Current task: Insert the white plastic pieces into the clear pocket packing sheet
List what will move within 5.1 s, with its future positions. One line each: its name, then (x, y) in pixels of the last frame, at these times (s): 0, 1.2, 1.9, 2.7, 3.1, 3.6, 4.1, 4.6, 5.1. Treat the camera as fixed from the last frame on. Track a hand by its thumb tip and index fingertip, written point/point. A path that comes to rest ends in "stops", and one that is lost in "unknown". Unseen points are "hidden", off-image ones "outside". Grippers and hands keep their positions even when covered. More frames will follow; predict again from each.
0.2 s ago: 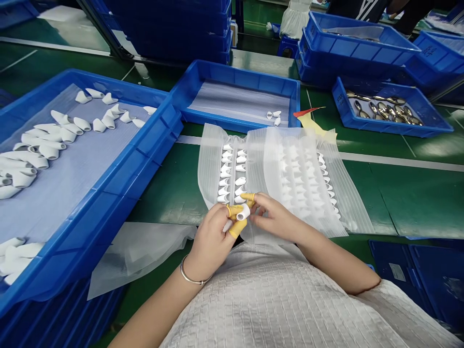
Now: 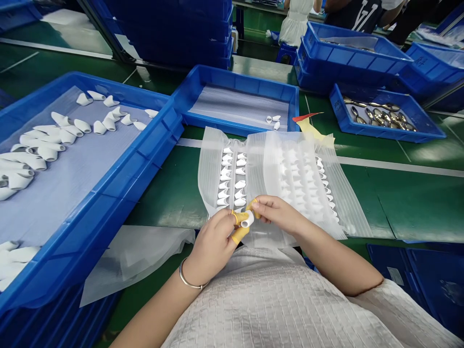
white plastic piece: (247, 218) (225, 219) (247, 218) stops
left hand: (244, 225)/(244, 226) (221, 195)/(231, 210) (250, 224)/(240, 223) (246, 225)/(233, 229) stops
right hand: (247, 206)/(249, 215) (228, 217)/(236, 221) (240, 213)/(253, 216) (247, 216)/(250, 218) stops

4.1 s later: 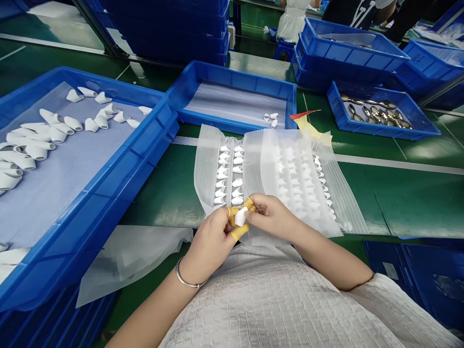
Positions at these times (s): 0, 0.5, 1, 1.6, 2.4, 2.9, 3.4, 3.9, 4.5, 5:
left hand: (243, 224)/(229, 228) (242, 225)/(228, 230) (243, 225)/(228, 230) (245, 226)/(234, 224) (244, 226)/(235, 222) (244, 227)/(231, 230) (243, 227)/(231, 230) (245, 228)/(234, 228) (245, 227)/(236, 220) (247, 226)/(231, 226)
right hand: (244, 216)/(249, 217) (245, 217)/(248, 218) (244, 218)/(248, 219) (248, 213)/(247, 217) (247, 206)/(249, 209) (245, 218)/(250, 216) (248, 216)/(254, 217) (248, 212)/(250, 214) (250, 196)/(254, 206) (241, 217)/(247, 217)

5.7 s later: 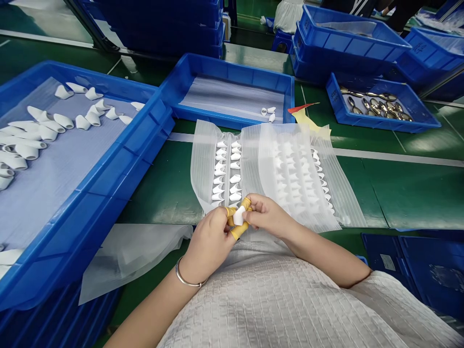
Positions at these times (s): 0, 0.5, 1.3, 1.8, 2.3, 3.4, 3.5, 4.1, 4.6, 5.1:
left hand: (237, 223)/(227, 227) (240, 220)/(235, 213) (240, 212)/(241, 205) (245, 223)/(243, 210) (246, 226)/(238, 217) (247, 224)/(239, 212) (247, 224)/(239, 212) (246, 221)/(242, 207) (241, 217)/(235, 211) (241, 219)/(235, 218)
right hand: (240, 218)/(245, 214) (241, 216)/(245, 216) (242, 213)/(243, 212) (245, 216)/(247, 217) (245, 217)/(249, 218) (248, 207)/(249, 209) (242, 211)/(249, 212) (244, 216)/(242, 210) (252, 209)/(243, 193) (246, 201)/(251, 211)

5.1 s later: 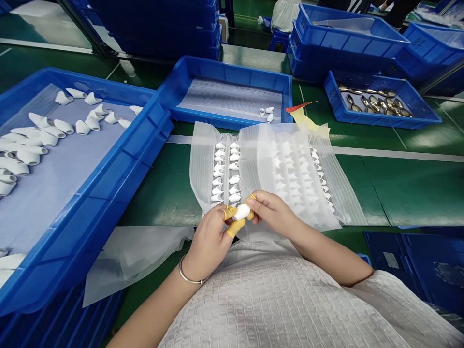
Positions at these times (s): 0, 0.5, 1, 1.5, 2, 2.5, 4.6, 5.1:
white plastic piece: (242, 212) (241, 210) (245, 218) (243, 217) (242, 217) (243, 218) (225, 100) (225, 100)
white plastic piece: hidden hidden hidden hidden hidden hidden (47, 191) (228, 211)
white plastic piece: hidden hidden hidden hidden hidden hidden (51, 222) (163, 224)
left hand: (239, 220)/(234, 219) (241, 222)/(237, 206) (247, 227)/(239, 222) (247, 227)/(238, 220) (247, 227)/(237, 220) (247, 228)/(238, 220) (14, 182)/(74, 183) (232, 218)/(229, 208)
right hand: (243, 201)/(249, 211) (244, 207)/(249, 216) (242, 205)/(252, 216) (246, 218)/(250, 218) (247, 218)/(249, 219) (249, 215)/(249, 218) (260, 185)/(257, 188) (231, 208)/(239, 214)

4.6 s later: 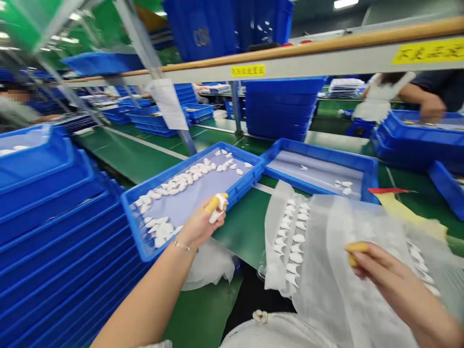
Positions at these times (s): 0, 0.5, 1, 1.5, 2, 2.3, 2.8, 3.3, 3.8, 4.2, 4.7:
white plastic piece: (220, 201) (302, 264) (310, 274) (308, 274) (304, 274) (311, 277) stops
white plastic piece: (215, 217) (253, 247) (296, 281) (293, 279) (296, 288) (296, 282) hidden hidden hidden hidden hidden
left hand: (220, 195)/(226, 200) (305, 274)/(300, 262) (309, 285)/(298, 277) (309, 285)/(299, 273) (306, 266)/(306, 266) (313, 288)/(307, 271) (315, 288)/(298, 281) (312, 288)/(303, 275) (310, 287)/(306, 276) (312, 291)/(305, 279) (310, 286)/(305, 274)
right hand: (342, 255)/(335, 257) (308, 263)/(312, 273) (303, 277)/(316, 276) (317, 263)/(317, 274) (315, 268)/(315, 281) (319, 265)/(321, 282) (314, 276)/(317, 280) (313, 278)/(316, 278) (328, 261)/(332, 277) (316, 265)/(319, 276) (329, 262)/(328, 272)

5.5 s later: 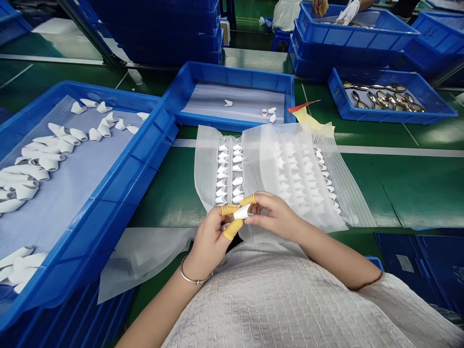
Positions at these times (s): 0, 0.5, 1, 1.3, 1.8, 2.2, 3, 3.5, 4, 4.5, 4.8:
right hand: (242, 222)/(242, 212) (243, 218)/(241, 210) (245, 206)/(250, 210) (243, 205)/(251, 216) (243, 213)/(243, 214) (244, 222)/(243, 206) (249, 220)/(245, 207) (244, 211)/(251, 214) (246, 208)/(253, 221) (250, 226)/(247, 218) (246, 226)/(244, 220)

